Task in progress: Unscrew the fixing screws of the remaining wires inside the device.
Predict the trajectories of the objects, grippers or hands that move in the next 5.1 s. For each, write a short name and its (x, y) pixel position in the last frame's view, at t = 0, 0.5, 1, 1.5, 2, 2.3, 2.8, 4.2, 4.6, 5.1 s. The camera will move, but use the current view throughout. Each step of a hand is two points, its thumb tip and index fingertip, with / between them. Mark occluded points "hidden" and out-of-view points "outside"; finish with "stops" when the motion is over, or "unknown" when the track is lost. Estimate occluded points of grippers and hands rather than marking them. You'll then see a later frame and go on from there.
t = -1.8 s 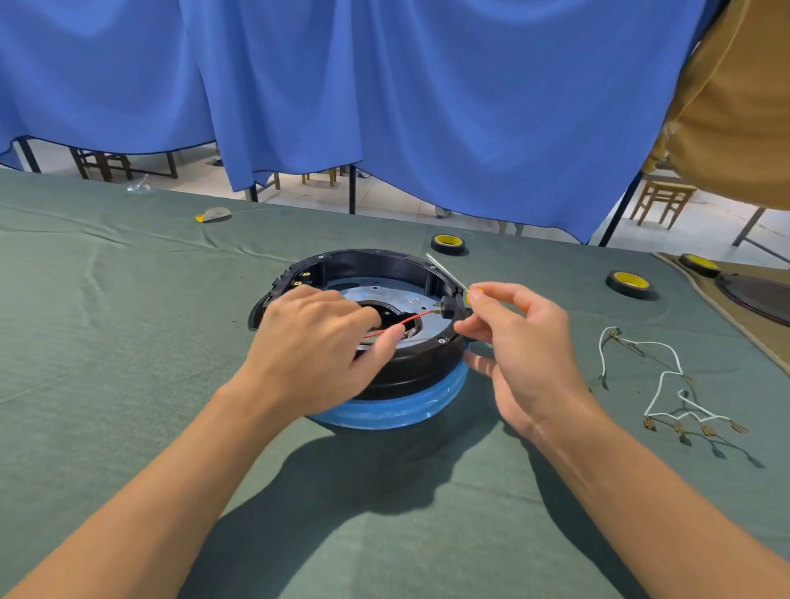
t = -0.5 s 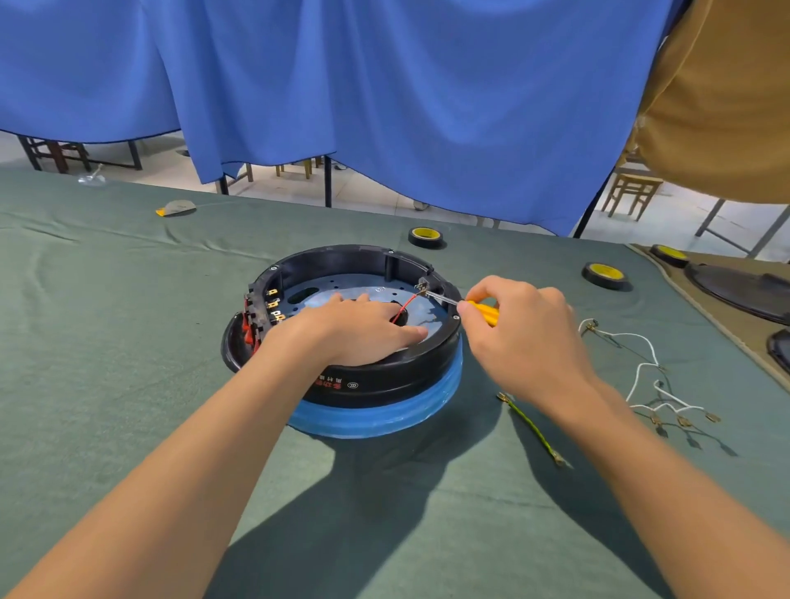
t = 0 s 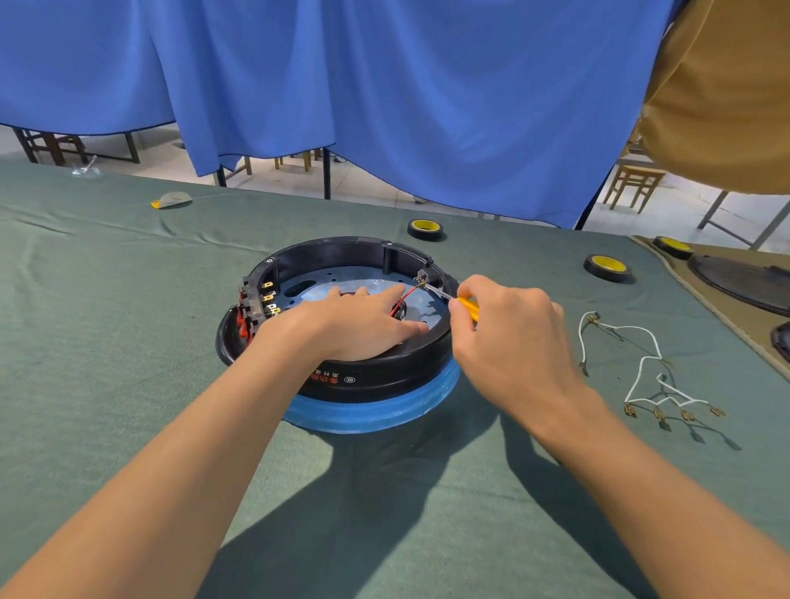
yellow-handled screwdriver: (462, 304) (483, 288) (468, 304) (468, 296) (453, 298) (458, 298) (477, 286) (465, 298) (461, 304) (475, 295)
left hand: (426, 320)/(406, 279) (430, 317)/(414, 277) (424, 320)/(401, 294) (422, 319)/(404, 298) (426, 322)/(399, 303) (426, 322)/(401, 299) (427, 319)/(404, 289) (416, 320)/(389, 317) (411, 325)/(389, 312) (418, 331)/(396, 316)
right hand: (454, 292)/(459, 298) (469, 275)/(459, 287) (458, 290)/(456, 306) (456, 283)/(459, 301) (449, 288)/(465, 317) (453, 287)/(464, 314) (472, 273)/(466, 295) (458, 284)/(471, 316) (455, 289)/(465, 321) (468, 279)/(471, 297)

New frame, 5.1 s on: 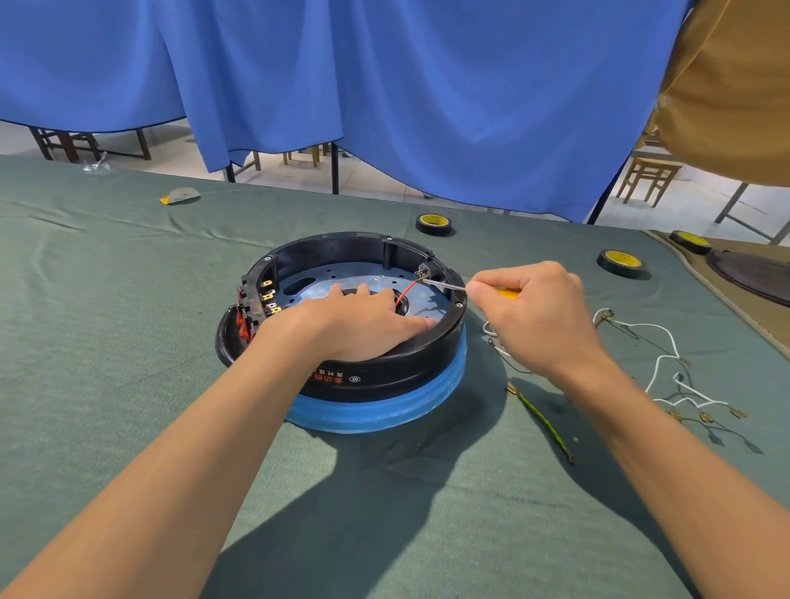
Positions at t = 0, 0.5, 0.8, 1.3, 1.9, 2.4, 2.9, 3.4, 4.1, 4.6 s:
yellow-handled screwdriver: (484, 291) (484, 291) (480, 287) (474, 294) (480, 284) (470, 300) (479, 285) (482, 289) (465, 289) (477, 291)
left hand: (426, 328)/(403, 312) (437, 328)/(410, 312) (417, 315)/(386, 316) (388, 318)/(376, 316) (419, 318)/(372, 290) (404, 332)/(356, 299) (403, 337)/(348, 320) (402, 335)/(351, 314) (401, 332)/(347, 316) (396, 328)/(350, 324)
right hand: (477, 275)/(481, 294) (477, 274)/(481, 293) (474, 274)/(483, 286) (468, 277)/(483, 310) (475, 272)/(477, 288) (462, 289)/(483, 321) (473, 272)/(489, 294) (476, 271)/(478, 295) (466, 274)/(475, 290) (469, 271)/(473, 298)

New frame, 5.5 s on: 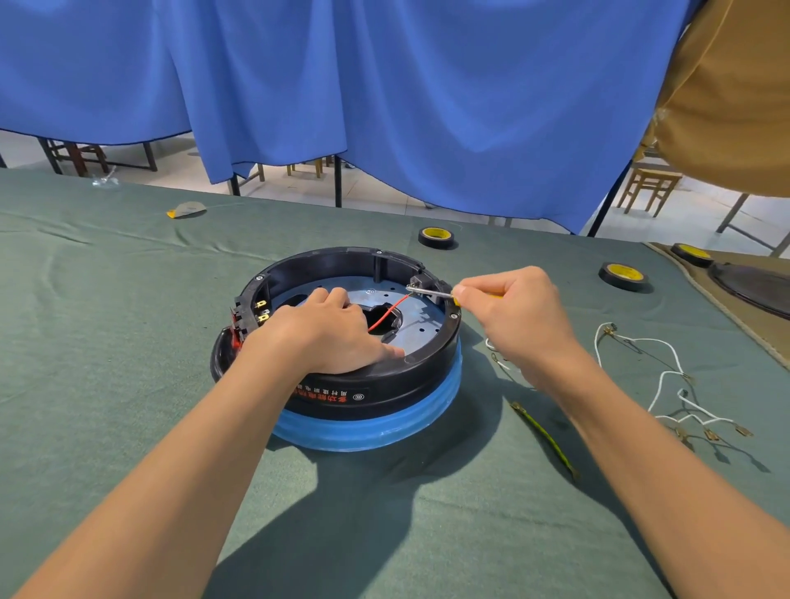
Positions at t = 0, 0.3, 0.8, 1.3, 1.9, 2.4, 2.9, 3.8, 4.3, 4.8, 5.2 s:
yellow-handled screwdriver: (462, 298) (471, 300) (472, 290) (458, 299) (447, 303) (442, 303) (450, 300) (510, 329) (584, 278) (584, 301) (554, 363)
red wire: (388, 312) (388, 312) (388, 312) (388, 312) (388, 312) (388, 312) (388, 312) (384, 320) (522, 300) (527, 318) (517, 384)
left hand: (401, 348)/(351, 324) (402, 348)/(351, 324) (401, 348)/(351, 327) (401, 348)/(351, 328) (401, 346)/(354, 324) (402, 349)/(353, 324) (393, 350)/(354, 319) (355, 323)/(348, 330) (483, 279)/(480, 288) (489, 315)/(492, 282) (473, 321)/(471, 304)
right hand: (461, 284)/(464, 300) (466, 283)/(473, 309) (470, 279)/(465, 296) (465, 289)/(471, 301) (455, 303)/(477, 319) (452, 304)/(472, 321) (466, 297)/(481, 322) (505, 322)/(494, 312) (556, 234)/(553, 265) (544, 333)/(545, 320) (528, 393)/(534, 386)

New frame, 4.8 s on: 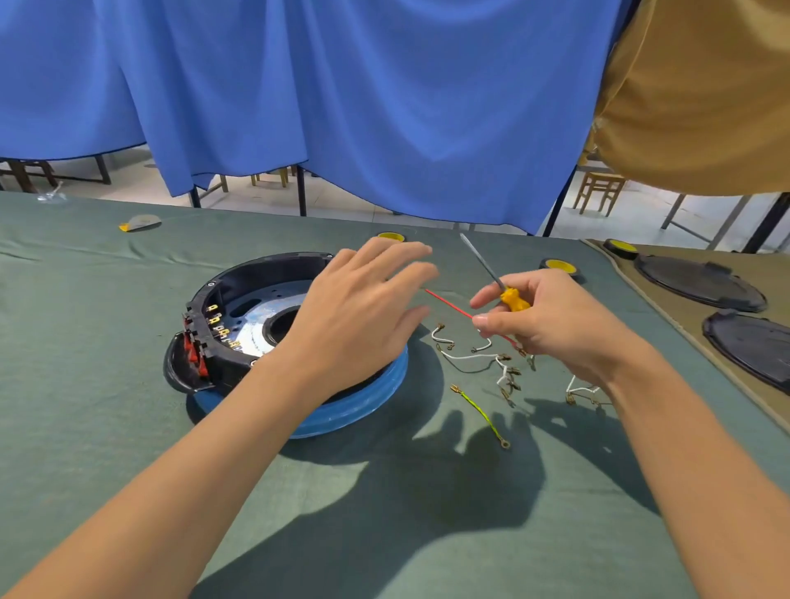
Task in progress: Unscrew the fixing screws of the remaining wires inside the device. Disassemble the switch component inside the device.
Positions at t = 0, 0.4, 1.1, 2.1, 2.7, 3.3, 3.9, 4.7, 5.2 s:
yellow-handled screwdriver: (504, 290) (487, 348) (536, 352) (403, 305) (406, 330) (429, 323) (403, 317) (293, 328) (290, 332)
round black and blue appliance body: (293, 346) (295, 345) (295, 345) (306, 343) (305, 355) (317, 356) (317, 358) (327, 357) (326, 360)
red wire: (454, 308) (457, 371) (470, 392) stops
left hand: (421, 307)/(423, 277) (410, 314)/(410, 299) (410, 315)/(410, 299) (214, 291)/(210, 276) (227, 317)/(234, 293) (247, 302)/(260, 282) (228, 300)/(251, 286) stops
right hand: (472, 321)/(473, 310) (466, 377)/(471, 370) (536, 362)/(531, 364) (405, 309)/(396, 302) (382, 330)/(395, 339) (411, 316)/(422, 305) (374, 315)/(392, 309) (298, 310)/(302, 330) (294, 315)/(298, 337)

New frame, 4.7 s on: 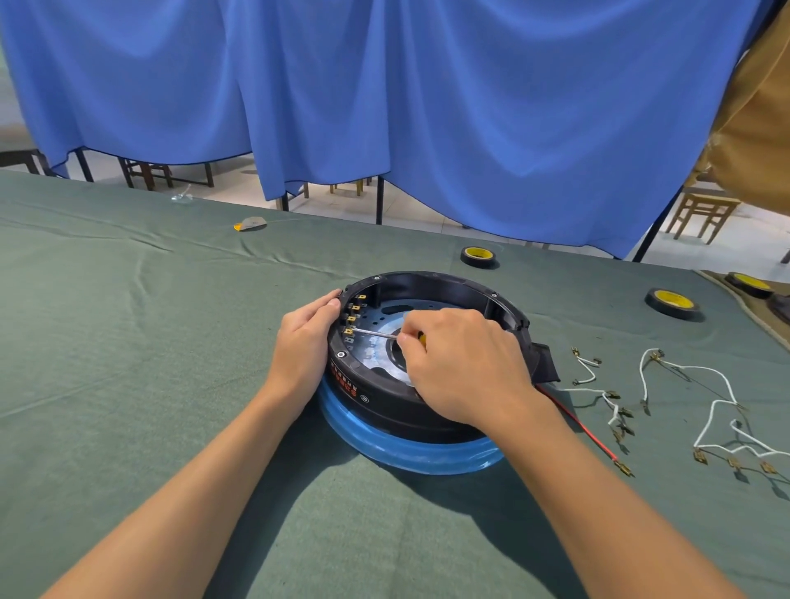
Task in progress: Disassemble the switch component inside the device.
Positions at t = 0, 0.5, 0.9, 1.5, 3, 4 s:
yellow-handled screwdriver: (400, 337) (397, 341) (388, 339) (389, 339) (468, 297) (437, 385)
round black and blue appliance body: (422, 369) (422, 372) (423, 372) (422, 371) (411, 343) (418, 332)
left hand: (336, 304)/(363, 293) (340, 303)/(362, 293) (340, 302)/(367, 293) (337, 302)/(367, 296) (333, 312)/(335, 290) (350, 316)/(369, 318)
right hand: (408, 321)/(407, 340) (404, 326)/(403, 347) (398, 334)/(396, 350) (397, 332)/(403, 351) (484, 308)/(480, 319) (438, 381)/(444, 388)

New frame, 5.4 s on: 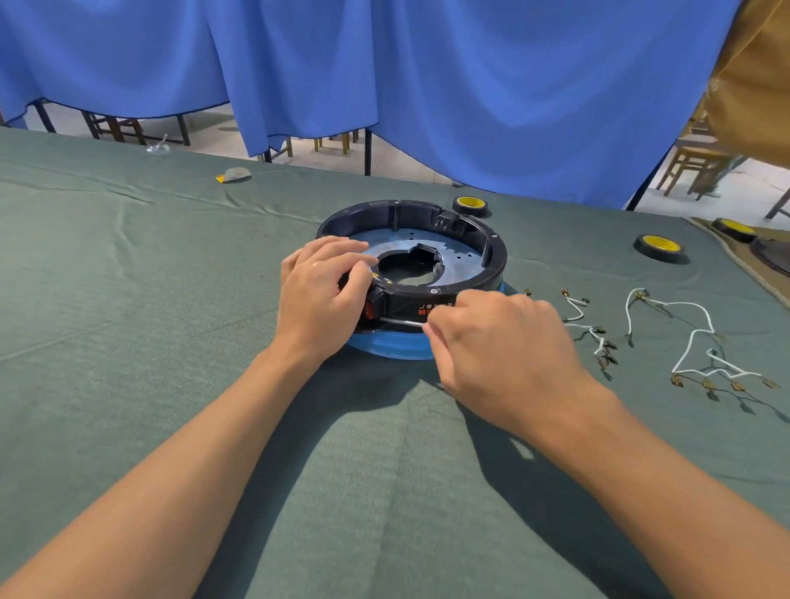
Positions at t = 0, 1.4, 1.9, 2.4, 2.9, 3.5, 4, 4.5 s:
yellow-handled screwdriver: (422, 325) (431, 341) (484, 304) (503, 290) (501, 278) (691, 352) (675, 363) (660, 364)
black and red rocker switch: (369, 309) (369, 309) (363, 299) (403, 295) (446, 291) (637, 371) stops
left hand: (356, 259)/(379, 265) (360, 251)/(367, 263) (392, 300)/(335, 310) (414, 282)/(394, 307) (440, 269)/(433, 290) (436, 304)/(430, 285) stops
right hand: (440, 338)/(465, 354) (421, 330)/(425, 345) (476, 285)/(466, 296) (459, 277)/(467, 294) (457, 291)/(462, 283) (636, 359)/(653, 363) (643, 363)/(655, 374) (627, 366)/(634, 366)

